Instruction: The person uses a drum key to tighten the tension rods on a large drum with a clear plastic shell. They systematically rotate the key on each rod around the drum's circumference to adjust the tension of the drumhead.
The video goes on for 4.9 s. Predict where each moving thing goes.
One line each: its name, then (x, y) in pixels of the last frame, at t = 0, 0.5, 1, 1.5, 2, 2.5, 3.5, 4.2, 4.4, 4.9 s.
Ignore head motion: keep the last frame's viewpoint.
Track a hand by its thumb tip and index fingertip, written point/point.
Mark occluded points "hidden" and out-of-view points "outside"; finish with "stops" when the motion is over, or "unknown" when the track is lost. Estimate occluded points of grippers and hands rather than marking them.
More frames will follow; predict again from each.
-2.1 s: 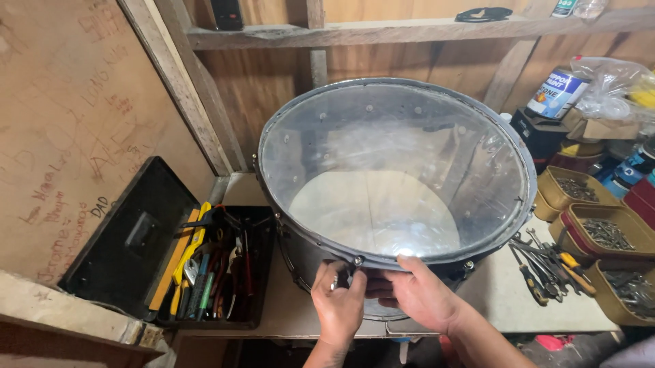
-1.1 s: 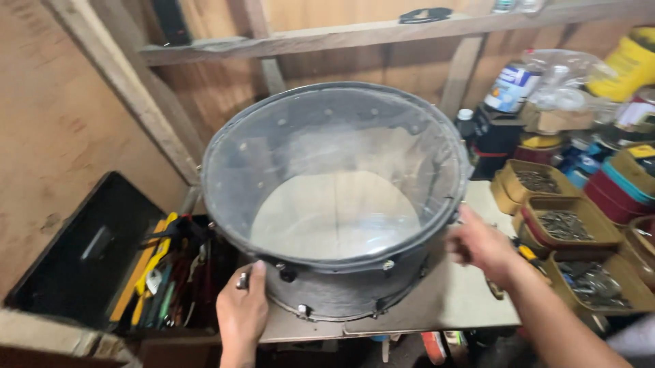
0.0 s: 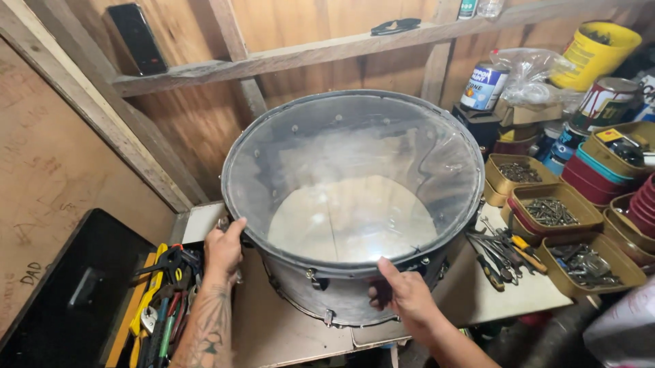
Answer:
large drum with clear head: (353, 202) (339, 206) (329, 215) (342, 214) (356, 197) (369, 189) (367, 191) (374, 192) stops
silver wrench: (222, 225) (244, 308) outside (283, 290) (289, 289) (319, 298) (315, 300) (291, 287) (283, 281) (285, 286)
right hand: (385, 262)/(373, 284) (361, 277)/(331, 296) (348, 262)/(320, 289) (342, 269)/(317, 294) (345, 266)/(318, 291) (343, 269)/(317, 289) (338, 270)/(319, 292) (343, 267)/(317, 287) stops

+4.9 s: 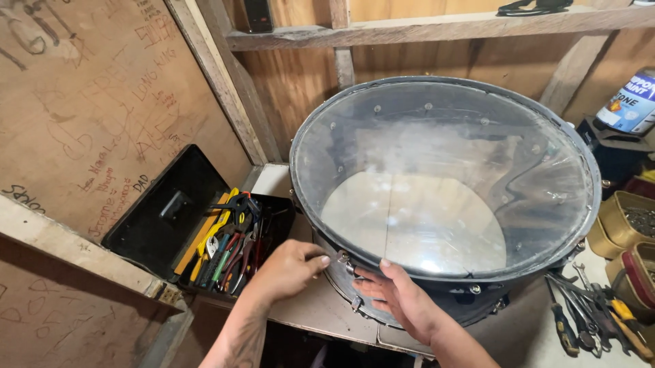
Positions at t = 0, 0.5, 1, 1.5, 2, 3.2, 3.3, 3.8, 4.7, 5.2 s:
silver wrench: (327, 260) (336, 274) (351, 286) (338, 270) (329, 264) (359, 294) (345, 289) (360, 305) (326, 262) (325, 267)
left hand: (326, 261)/(325, 260) (334, 270)/(339, 272) (348, 269)/(358, 277) (338, 267)/(345, 275) (330, 266)/(330, 269) (362, 291)/(361, 292) (348, 291)/(348, 291) (363, 299)/(358, 304) (317, 267)/(317, 265) (320, 271)/(319, 277)

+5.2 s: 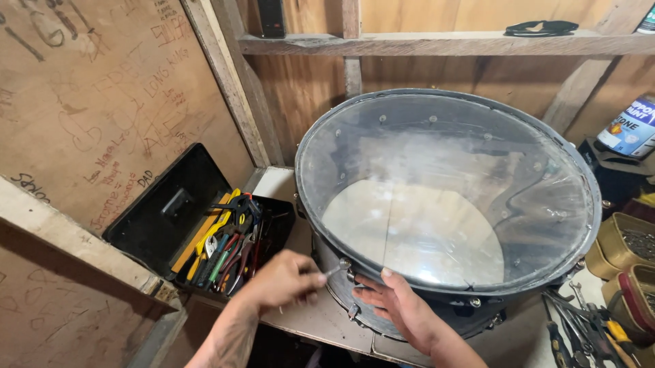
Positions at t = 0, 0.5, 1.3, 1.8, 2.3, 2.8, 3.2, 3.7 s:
silver wrench: (327, 274) (374, 300) (330, 270) (328, 272) (378, 303) (323, 277) (325, 274) (369, 303)
left hand: (323, 278)/(320, 284) (372, 288)/(380, 297) (323, 269)/(318, 269) (322, 276)/(317, 280) (375, 293)/(381, 298) (316, 280)/(313, 283) (318, 276)/(314, 283) (369, 294)/(369, 303)
right hand: (388, 270)/(359, 277) (388, 271)/(367, 290) (391, 269)/(359, 279) (389, 269)/(359, 277) (392, 273)/(371, 283) (387, 269)/(356, 278) (386, 269)/(355, 279) (388, 270)/(362, 280)

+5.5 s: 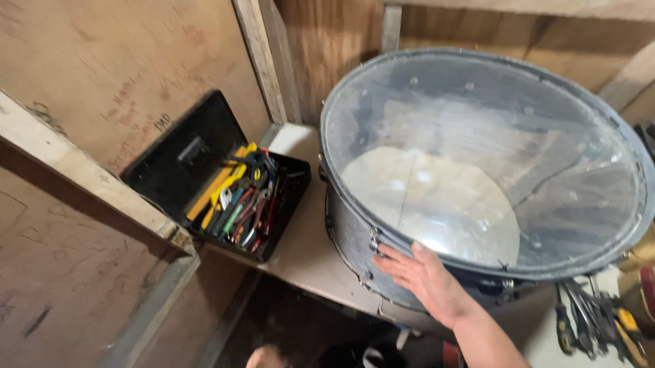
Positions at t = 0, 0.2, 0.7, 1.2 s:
large drum with clear head: (479, 184) (481, 183) (466, 189) (460, 200)
right hand: (418, 243)/(381, 248) (419, 246)/(381, 250) (418, 256)/(380, 258) (426, 259)/(386, 258)

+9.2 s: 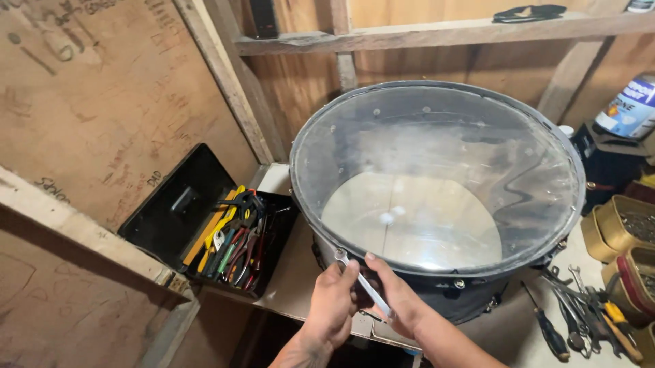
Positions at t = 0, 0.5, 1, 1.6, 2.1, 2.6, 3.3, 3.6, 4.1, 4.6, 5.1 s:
large drum with clear head: (435, 198) (430, 200) (413, 196) (425, 192) stops
silver wrench: (366, 285) (324, 259) (323, 264) (327, 269) (319, 249) (349, 284) (323, 258) (356, 277) (320, 250) (349, 282) (324, 254)
left hand: (353, 265)/(361, 271) (319, 258)/(316, 259) (317, 265)/(319, 273) (326, 272)/(328, 275) (314, 248)/(312, 248) (348, 272)/(344, 281) (320, 255)/(315, 265) (351, 261)/(353, 277) (318, 247)/(315, 249) (346, 265)/(345, 276) (321, 254)/(318, 263)

